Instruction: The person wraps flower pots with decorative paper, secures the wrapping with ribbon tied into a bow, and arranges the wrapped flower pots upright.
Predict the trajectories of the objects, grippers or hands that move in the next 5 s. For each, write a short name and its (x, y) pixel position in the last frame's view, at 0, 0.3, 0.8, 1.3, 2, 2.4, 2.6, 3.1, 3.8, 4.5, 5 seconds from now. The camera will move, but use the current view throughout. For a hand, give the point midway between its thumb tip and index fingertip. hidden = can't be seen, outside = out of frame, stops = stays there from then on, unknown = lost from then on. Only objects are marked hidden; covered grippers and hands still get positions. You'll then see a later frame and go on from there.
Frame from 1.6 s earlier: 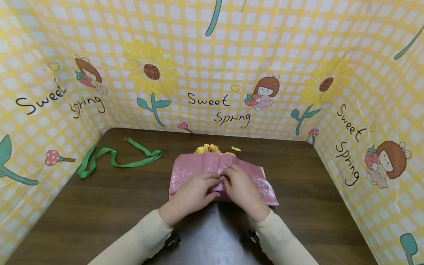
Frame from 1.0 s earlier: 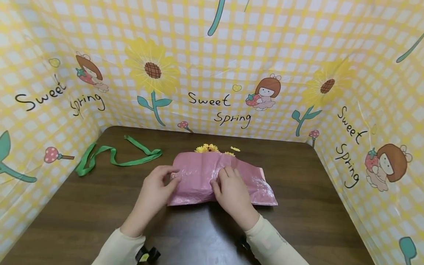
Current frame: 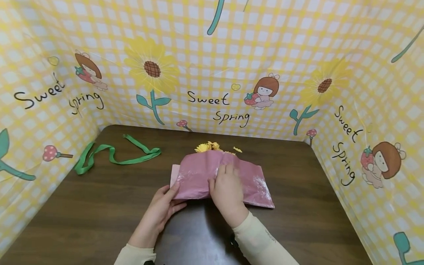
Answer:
pink wrapping paper: (215, 171) (216, 166) (216, 164) (218, 165) (219, 165) (220, 166) (220, 165) (219, 165) (221, 165) (221, 167) (225, 166)
left hand: (170, 182) (175, 187) (173, 191) (174, 191) (172, 191) (171, 191) (171, 190) (170, 190) (171, 192) (174, 188) (179, 184)
right hand: (209, 174) (203, 174) (200, 175) (201, 177) (198, 179) (196, 181) (197, 181) (202, 177) (201, 176) (199, 182) (203, 177)

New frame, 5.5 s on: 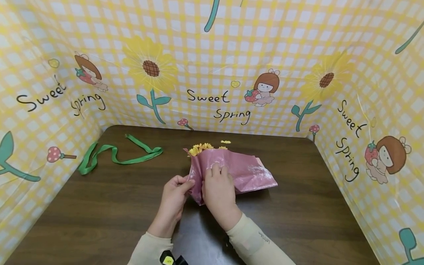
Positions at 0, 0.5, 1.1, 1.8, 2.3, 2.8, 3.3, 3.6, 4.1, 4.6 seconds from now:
pink wrapping paper: (232, 168) (237, 170) (243, 169) (244, 162) (226, 161) (224, 162) (228, 177) (230, 180) (230, 185) (229, 189)
yellow flowers in pot: (202, 147) (202, 147) (202, 147) (206, 146) (208, 146) (212, 146) (216, 147) stops
left hand: (186, 181) (192, 180) (201, 178) (212, 180) (216, 182) (221, 180) (213, 176) (215, 174) (220, 175) (218, 178)
right hand: (200, 175) (206, 176) (206, 174) (215, 174) (220, 168) (222, 170) (227, 173) (228, 176) (228, 176) (225, 179)

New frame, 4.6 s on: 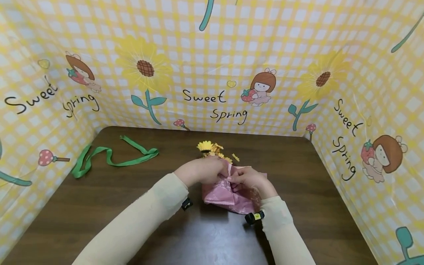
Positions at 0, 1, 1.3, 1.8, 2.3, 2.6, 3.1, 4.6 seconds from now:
pink wrapping paper: (227, 190) (216, 187) (212, 188) (228, 181) (227, 180) stops
yellow flowers in pot: (213, 149) (198, 151) stops
left hand: (215, 179) (204, 177) stops
right hand: (222, 180) (212, 176) (205, 183) (193, 204) (195, 207) (193, 210) (193, 211) (200, 200)

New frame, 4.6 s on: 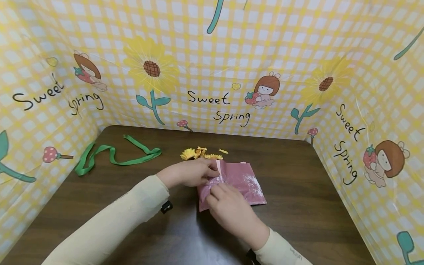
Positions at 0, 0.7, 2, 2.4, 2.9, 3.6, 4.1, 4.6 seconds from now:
right hand: (203, 200) (212, 188) (250, 182) stops

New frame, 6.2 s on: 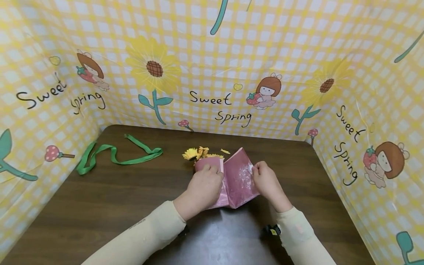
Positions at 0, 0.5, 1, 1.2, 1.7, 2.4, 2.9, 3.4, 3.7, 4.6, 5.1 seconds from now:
pink wrapping paper: (230, 181) (228, 180) (226, 182) (225, 181) (221, 183) (218, 186) (216, 186) (214, 186) (215, 185) (214, 186) (214, 182)
yellow flowers in pot: (201, 153) (201, 153) (201, 153) (200, 153) (202, 153) (203, 153) (206, 152) (207, 151) stops
right hand: (247, 168) (239, 164) (229, 164) (225, 164) (221, 165) (216, 165) (213, 167) (213, 168) (214, 169) (207, 173) (205, 183)

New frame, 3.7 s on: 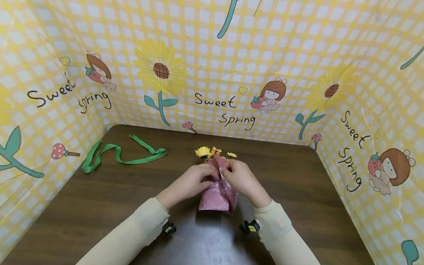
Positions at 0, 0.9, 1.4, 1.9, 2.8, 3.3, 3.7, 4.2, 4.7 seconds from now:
right hand: (217, 171) (210, 175) (209, 185) (216, 189) (226, 196) (219, 200) (216, 200) (218, 204) (221, 203)

